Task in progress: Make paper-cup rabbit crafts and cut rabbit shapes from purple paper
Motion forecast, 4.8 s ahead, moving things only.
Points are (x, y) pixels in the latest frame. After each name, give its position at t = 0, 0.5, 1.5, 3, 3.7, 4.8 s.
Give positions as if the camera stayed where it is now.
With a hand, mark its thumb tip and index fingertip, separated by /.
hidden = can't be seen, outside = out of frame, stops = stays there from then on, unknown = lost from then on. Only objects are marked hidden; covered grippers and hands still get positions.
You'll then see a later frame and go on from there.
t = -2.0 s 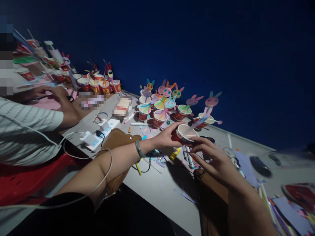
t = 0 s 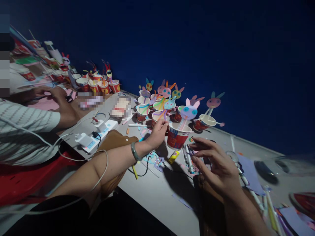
red paper cup with pale pink blue-eyed rabbit: (178, 136) (177, 137) (180, 146) (181, 146) (184, 147) (184, 147)
left hand: (168, 123)/(168, 125) (171, 124)/(169, 127) (173, 131)/(174, 133) (174, 132)/(173, 133) stops
right hand: (194, 157)/(194, 158) (188, 157)/(187, 158) (200, 146)/(202, 148) (198, 143)/(199, 141) (199, 142)/(199, 146) (197, 143)/(198, 145)

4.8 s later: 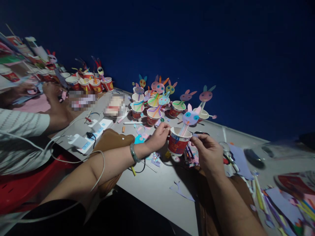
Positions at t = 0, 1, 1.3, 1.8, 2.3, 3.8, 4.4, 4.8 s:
red paper cup with pale pink blue-eyed rabbit: (179, 141) (177, 140) (179, 141) (179, 142) (176, 139) (176, 137) (170, 132) (173, 127)
left hand: (170, 127)/(170, 130) (169, 127)/(167, 129) (169, 128)/(169, 130) (171, 129)/(170, 130) (168, 126)/(167, 128) (167, 125)/(167, 127) (165, 122)/(165, 123) (164, 122)/(163, 120)
right hand: (191, 136)/(192, 138) (190, 137)/(192, 135) (191, 136)/(192, 137) (193, 138)/(195, 141) (188, 137)/(191, 136) (192, 135)/(193, 133) (176, 136)/(177, 136) (177, 129)/(179, 130)

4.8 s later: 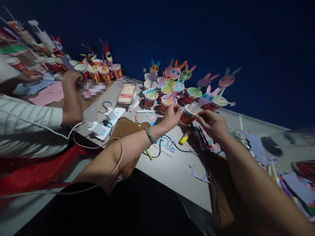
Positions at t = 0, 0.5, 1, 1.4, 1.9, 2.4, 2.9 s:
small purple paper cutout: hidden hidden hidden hidden (191, 120) (196, 127) (200, 126)
left hand: (181, 110)/(179, 108) (181, 113)/(179, 108) (180, 114)/(180, 109) (181, 114)/(180, 109) (189, 113)/(187, 115) (200, 125)/(193, 128) (205, 125)/(196, 128)
right hand: (195, 117)/(196, 117) (196, 121)/(195, 115) (176, 135)/(176, 135) (172, 136)/(172, 135) (195, 124)/(194, 123) (197, 132)/(195, 133) (203, 129)/(203, 127)

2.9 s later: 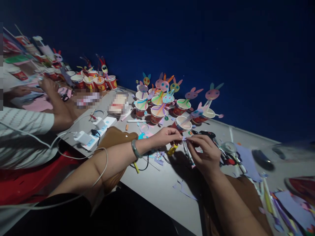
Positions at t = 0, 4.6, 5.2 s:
left hand: (188, 137)/(180, 140) (174, 140)/(179, 140) (186, 141)/(181, 140)

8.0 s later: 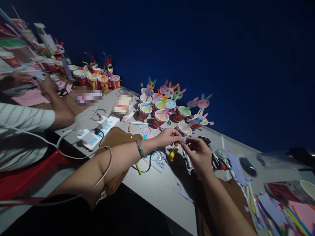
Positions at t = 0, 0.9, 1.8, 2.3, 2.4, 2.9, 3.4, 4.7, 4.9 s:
yellow glue pen: (173, 153) (173, 153) (173, 153) (173, 153) (173, 153) (173, 153) (173, 153) (204, 148) (203, 146)
left hand: (183, 139)/(181, 140) (187, 141)/(183, 143) (187, 143)/(183, 144) (187, 144)/(183, 145) (186, 144)/(183, 145) (185, 143)/(182, 143) (188, 143)/(182, 144) (181, 138)/(178, 139) (183, 141)/(179, 141)
right hand: (180, 143)/(185, 139) (190, 144)/(187, 143) (188, 143)/(187, 145) (189, 144)/(188, 144) (190, 143)/(187, 145) (185, 145)/(185, 147) (186, 144)/(185, 147) (195, 147)/(200, 145) (195, 145)/(200, 144)

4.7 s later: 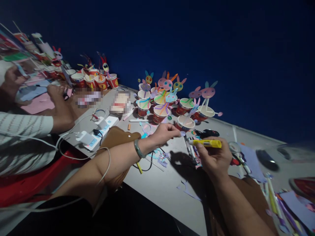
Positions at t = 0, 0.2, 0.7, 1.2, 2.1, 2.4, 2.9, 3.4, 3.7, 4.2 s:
yellow glue pen: (208, 143) (206, 141) (196, 146) (203, 145) (199, 144) (209, 143) (203, 142) (200, 142) (205, 145) (198, 143)
left hand: (183, 134)/(179, 134) (184, 137)/(180, 137) (187, 139)/(181, 139) (185, 138)/(181, 138) (183, 141)/(183, 140) (186, 139)/(182, 139) (187, 139)/(182, 139) (188, 138)/(181, 139) (188, 137)/(181, 137) (184, 135)/(181, 135)
right hand: (197, 142)/(204, 140) (198, 141)/(204, 139) (187, 144)/(190, 142) (193, 143)/(201, 140) (188, 143)/(196, 140) (197, 140)/(206, 140) (193, 141)/(201, 138) (189, 141)/(198, 139) (194, 142)/(203, 141) (191, 142)/(196, 139)

